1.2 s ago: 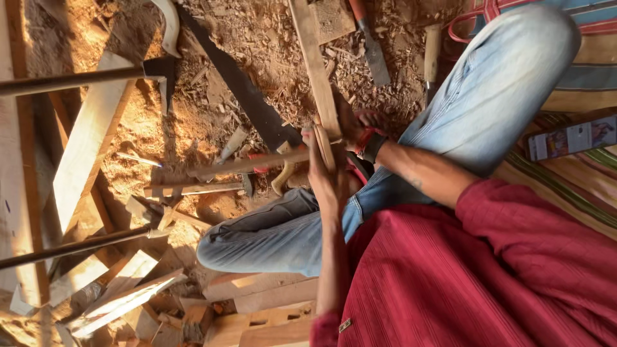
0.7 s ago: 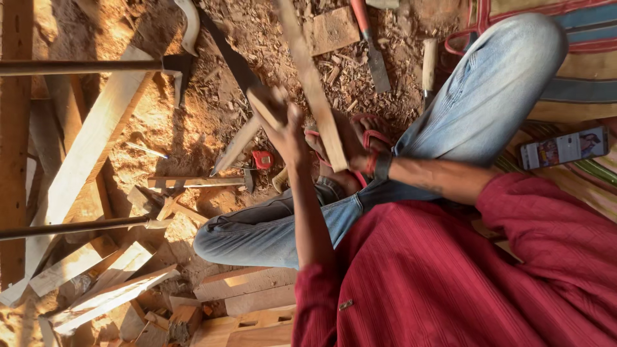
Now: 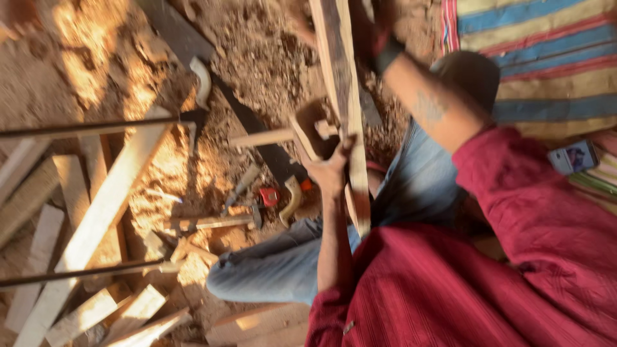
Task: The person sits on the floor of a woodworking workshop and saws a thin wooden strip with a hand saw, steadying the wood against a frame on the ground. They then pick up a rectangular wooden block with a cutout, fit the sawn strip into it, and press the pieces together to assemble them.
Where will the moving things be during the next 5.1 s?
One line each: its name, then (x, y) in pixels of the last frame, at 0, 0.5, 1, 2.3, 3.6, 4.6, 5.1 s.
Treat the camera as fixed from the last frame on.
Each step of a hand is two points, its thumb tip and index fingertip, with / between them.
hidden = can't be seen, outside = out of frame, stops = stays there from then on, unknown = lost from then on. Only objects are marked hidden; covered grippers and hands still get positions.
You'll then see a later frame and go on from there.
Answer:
wooden marking gauge (block with a long thin stem): (301, 134) (291, 82) (256, 7) (241, 64) (182, 19) (232, 99) (287, 150)
thick tapered wooden plank: (344, 96) (343, 114) (333, 119) (327, 138) (308, 123) (312, 109) (318, 95)
left hand: (342, 150)/(305, 119) (344, 87)/(301, 62) (305, 5)/outside (302, 59)/(245, 34) (228, 22)/(175, 4) (272, 104)/(235, 89) (321, 148)/(287, 137)
right hand: outside outside/(303, 16) (308, 11)/(280, 21) (289, 29)/(270, 34) (309, 7)/(279, 6) outside/(297, 34) outside/(298, 26)

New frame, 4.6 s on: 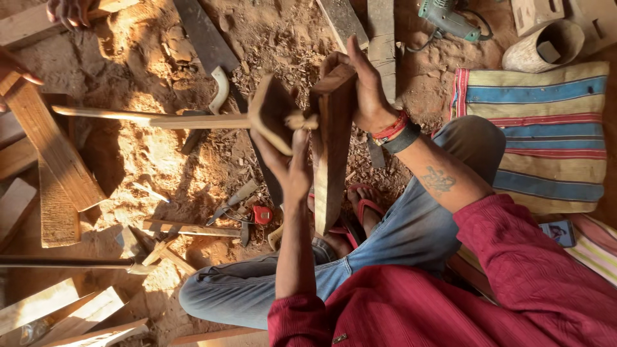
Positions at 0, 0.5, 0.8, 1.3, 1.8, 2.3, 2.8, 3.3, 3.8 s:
wooden marking gauge (block with a long thin stem): (255, 120) (292, 176) (296, 176) (296, 176) (261, 192) (260, 187) (274, 179) (280, 178) (284, 175)
thick tapered wooden plank: (331, 145) (336, 132) (338, 123) (337, 122) (290, 167) (283, 174) (315, 156) (347, 123) (325, 122)
left hand: (294, 132)/(259, 110) (326, 181)/(294, 163) (332, 179)/(302, 161) (330, 179)/(299, 162) (278, 190)/(263, 187) (277, 187)/(262, 181) (294, 178)/(273, 171) (302, 180)/(278, 168) (312, 181)/(280, 176)
right hand: (358, 49)/(331, 74) (359, 43)/(331, 66) (364, 34)/(341, 52) (366, 35)/(339, 52) (336, 105)/(276, 101) (342, 121)/(282, 121) (330, 87)/(309, 84) (410, 79)/(373, 106) (339, 118)/(332, 129)

